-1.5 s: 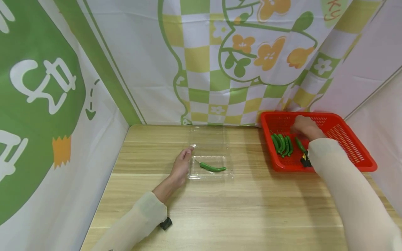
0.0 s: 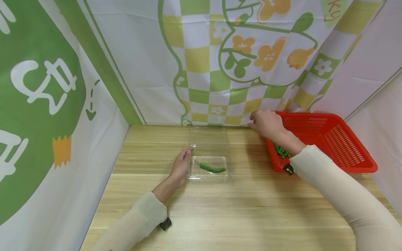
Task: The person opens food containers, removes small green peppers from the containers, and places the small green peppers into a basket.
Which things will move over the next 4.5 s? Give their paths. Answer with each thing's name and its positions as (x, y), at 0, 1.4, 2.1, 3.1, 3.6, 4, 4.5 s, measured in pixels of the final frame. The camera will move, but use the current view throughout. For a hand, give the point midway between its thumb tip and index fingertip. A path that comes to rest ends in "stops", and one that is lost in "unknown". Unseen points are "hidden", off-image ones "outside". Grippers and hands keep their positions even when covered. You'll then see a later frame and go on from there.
small green pepper: (212, 169) (212, 169) (211, 169) (210, 168) (211, 165) (213, 159) (221, 149)
right hand: (244, 121) (210, 156) (206, 168) (203, 166) (205, 164) (206, 159) (214, 149)

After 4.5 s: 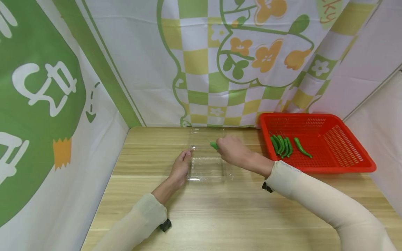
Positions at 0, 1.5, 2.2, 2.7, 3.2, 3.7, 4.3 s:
small green pepper: (220, 150) (269, 130) (289, 125) (298, 129) (299, 130) (297, 134) (296, 140)
right hand: (213, 150) (262, 131) (281, 127) (287, 127) (290, 128) (289, 132) (288, 137)

